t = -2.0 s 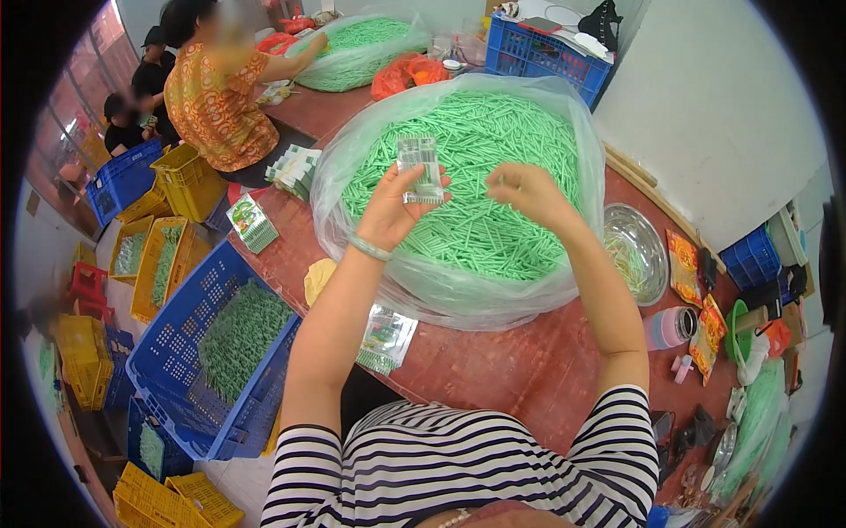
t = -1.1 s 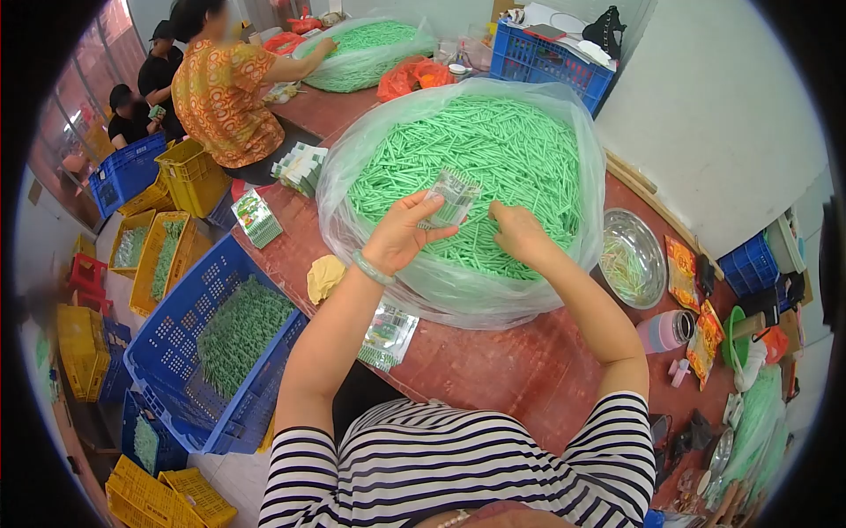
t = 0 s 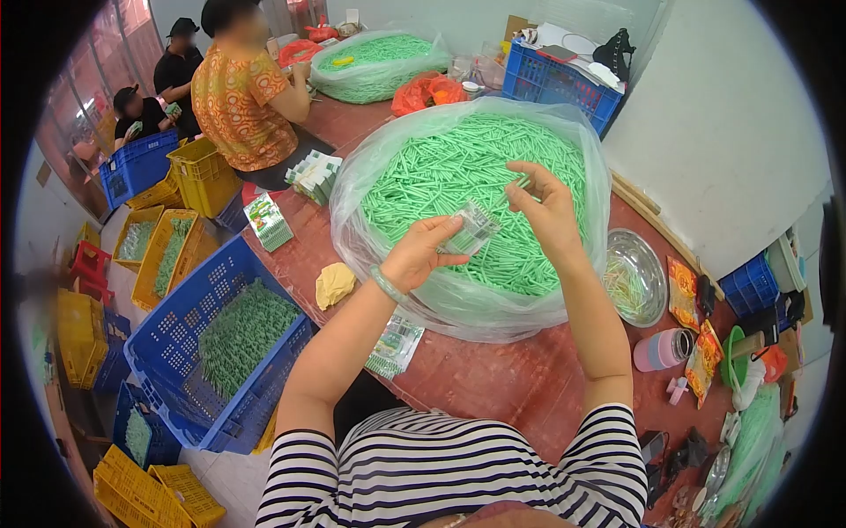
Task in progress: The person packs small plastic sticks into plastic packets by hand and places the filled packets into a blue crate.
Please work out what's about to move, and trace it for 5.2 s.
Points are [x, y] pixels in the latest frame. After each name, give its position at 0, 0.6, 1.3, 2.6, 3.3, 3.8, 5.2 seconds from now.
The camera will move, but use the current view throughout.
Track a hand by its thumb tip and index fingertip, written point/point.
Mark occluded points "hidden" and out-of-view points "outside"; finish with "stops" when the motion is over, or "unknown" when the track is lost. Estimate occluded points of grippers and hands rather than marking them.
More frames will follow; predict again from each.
silver and green plastic packet: [469, 230] [459, 219] [199, 291] hidden hidden hidden hidden
silver and green plastic packet: [398, 343] [398, 343] [398, 343] [398, 343] [398, 343] [396, 340] [447, 263]
left hand: [459, 218]/[472, 222] [463, 234]/[468, 218] [199, 297]/[196, 290] [218, 278]/[214, 291] [377, 342]/[368, 328] [374, 338]/[369, 318] [438, 248]/[441, 256]
right hand: [510, 189]/[508, 168] [491, 196]/[484, 177] [373, 241]/[353, 221] [402, 232]/[391, 226] [409, 234]/[400, 232] [413, 231]/[404, 228] [501, 202]/[501, 197]

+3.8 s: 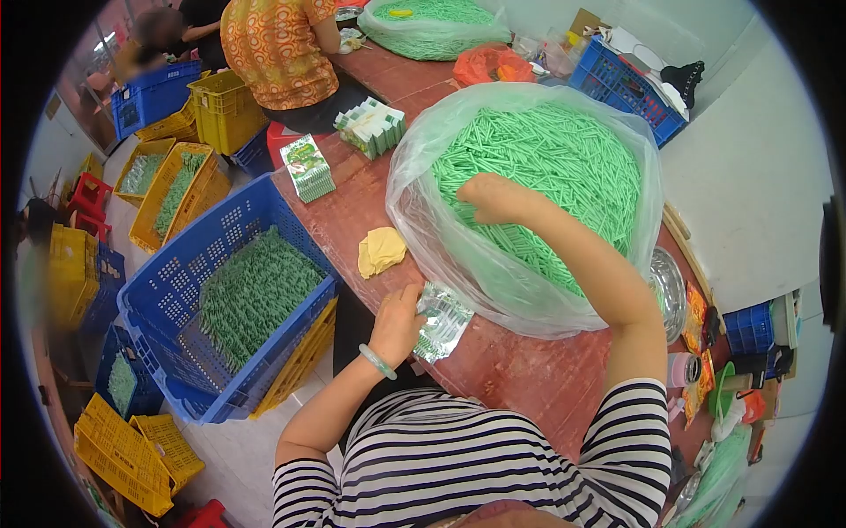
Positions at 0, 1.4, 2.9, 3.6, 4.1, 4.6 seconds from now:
silver and green plastic packet: [440, 321] [522, 254] [551, 261] [588, 225] [576, 210] [568, 204]
bunch of green plastic sticks: hidden [620, 212] [621, 232] [617, 208] [595, 203] hidden
left hand: [423, 318]/[421, 296] [530, 240]/[530, 248] [562, 257]/[565, 261] [595, 206]/[603, 215] [588, 188]/[595, 198] [589, 203]/[591, 196]
right hand: [484, 210]/[474, 205] [608, 211]/[606, 206] [605, 239]/[604, 232] [611, 209]/[600, 208] [597, 214]/[594, 188] [603, 201]/[601, 181]

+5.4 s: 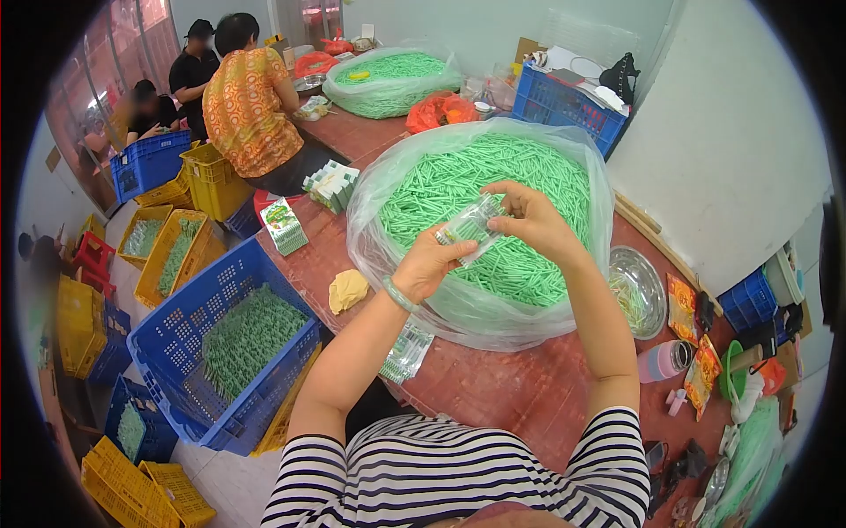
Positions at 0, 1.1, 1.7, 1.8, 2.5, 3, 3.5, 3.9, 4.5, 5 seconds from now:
silver and green plastic packet: [471, 228] [484, 256] [475, 256] [475, 255] [447, 238] [235, 287] hidden hidden hidden hidden
left hand: [476, 238]/[477, 223] [485, 265]/[491, 255] [479, 265]/[483, 252] [479, 263]/[483, 250] [443, 234]/[451, 228] [228, 286]/[229, 279] [200, 351]/[203, 353] [202, 304]/[198, 312] [392, 343]/[380, 332] [384, 343]/[378, 312]
right hand: [491, 223]/[484, 196] [502, 235]/[495, 233] [489, 232]/[486, 226] [490, 229]/[488, 223] [452, 251]/[450, 248] [389, 272]/[383, 261] [461, 238]/[458, 231] [436, 230]/[428, 222] [425, 246]/[417, 247] [428, 247]/[420, 243]

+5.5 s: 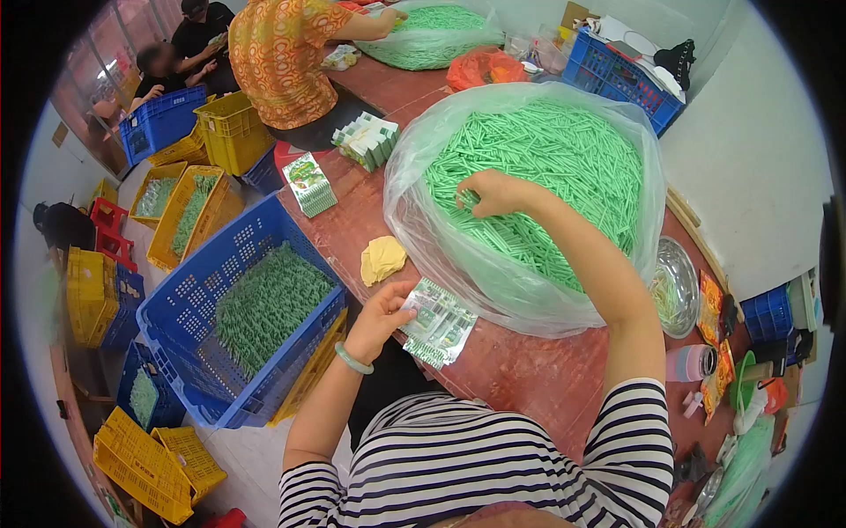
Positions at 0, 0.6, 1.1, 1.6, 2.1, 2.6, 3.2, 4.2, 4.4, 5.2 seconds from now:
silver and green plastic packet: [434, 314] [468, 292] [532, 253] [541, 255] [574, 223] [543, 224] hidden hidden hidden hidden
bunch of green plastic sticks: [469, 199] [543, 196] [619, 207] [590, 221] hidden hidden hidden hidden hidden hidden
left hand: [415, 311]/[420, 291] [472, 276]/[484, 267] [536, 243]/[536, 246] [548, 243]/[553, 243] [574, 196]/[583, 201] [563, 214]/[562, 200] [195, 280]/[194, 285] [199, 257]/[196, 264] [249, 236]/[246, 240] [430, 320]/[424, 299]
right hand: [475, 214]/[464, 205] [531, 205]/[533, 201] [603, 207]/[601, 204] [574, 228]/[572, 220] [591, 229]/[589, 178] [571, 208]/[562, 175] [451, 219]/[435, 189] [477, 204]/[469, 199] [471, 221]/[459, 213] [476, 217]/[464, 211]

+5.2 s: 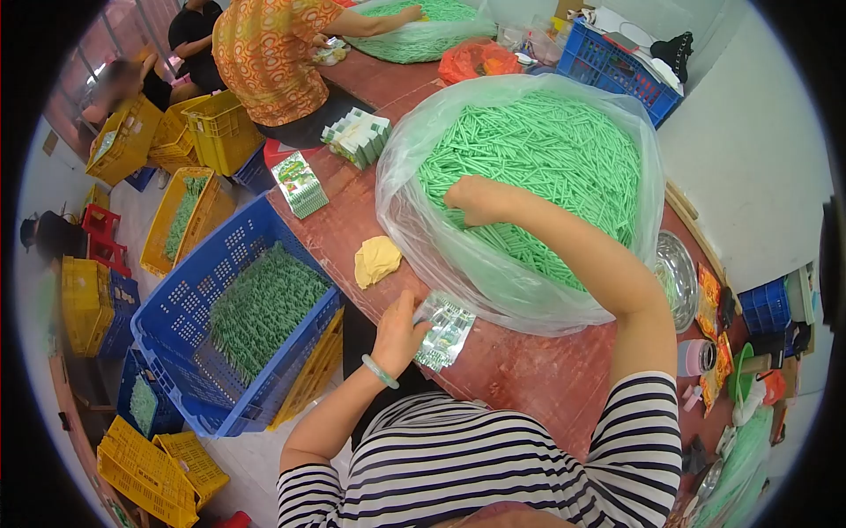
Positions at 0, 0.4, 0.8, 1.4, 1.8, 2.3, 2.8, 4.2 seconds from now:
silver and green plastic packet: [443, 329] [434, 317] [431, 290] [525, 249] [541, 246] [564, 236] [565, 201] [527, 221]
bunch of green plastic sticks: hidden [464, 204] [502, 183] [621, 197] [612, 208] [607, 199] hidden hidden
left hand: [428, 322]/[421, 301] [418, 318]/[422, 312] [431, 288]/[439, 277] [532, 239]/[530, 244] [549, 239]/[552, 240] [574, 204]/[581, 208] [573, 175]/[580, 177] [529, 217]/[538, 218]
right hand: [472, 215]/[459, 209] [471, 213]/[464, 204] [492, 200]/[491, 193] [606, 198]/[605, 192] [594, 219]/[594, 212] [597, 205]/[589, 193] [597, 185]/[587, 166] [603, 209]/[597, 200]

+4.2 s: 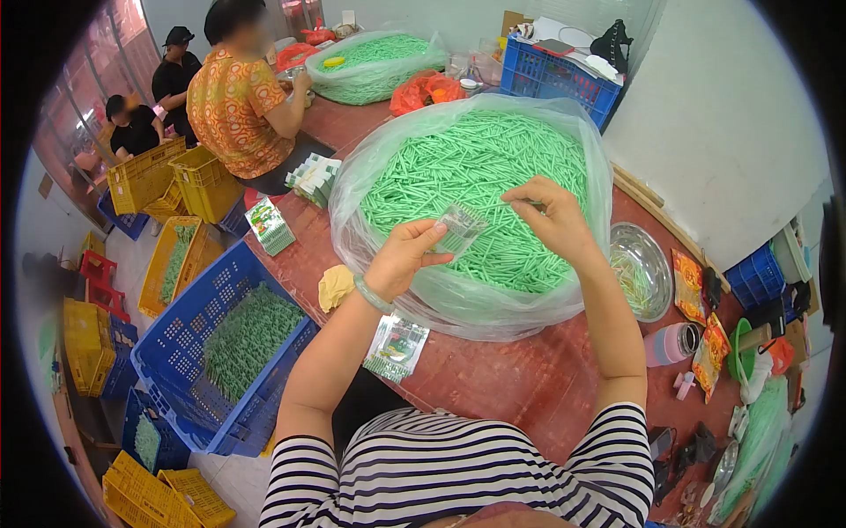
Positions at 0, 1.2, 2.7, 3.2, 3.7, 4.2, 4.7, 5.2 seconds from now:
bunch of green plastic sticks: hidden hidden hidden hidden hidden hidden [443, 219] [500, 220]
left hand: [445, 227]/[457, 227] [451, 243]/[458, 232] [194, 328]/[193, 338] [369, 336]/[357, 327] [390, 346]/[374, 331] [392, 350]/[377, 339] [382, 343]/[379, 335] [370, 340]/[373, 333]
right hand: [515, 206]/[507, 199] [457, 221]/[455, 207] [410, 223]/[401, 219] [429, 243]/[436, 237] [424, 263]/[427, 247] [430, 263]/[424, 252] [442, 234]/[442, 231] [497, 229]/[506, 227]

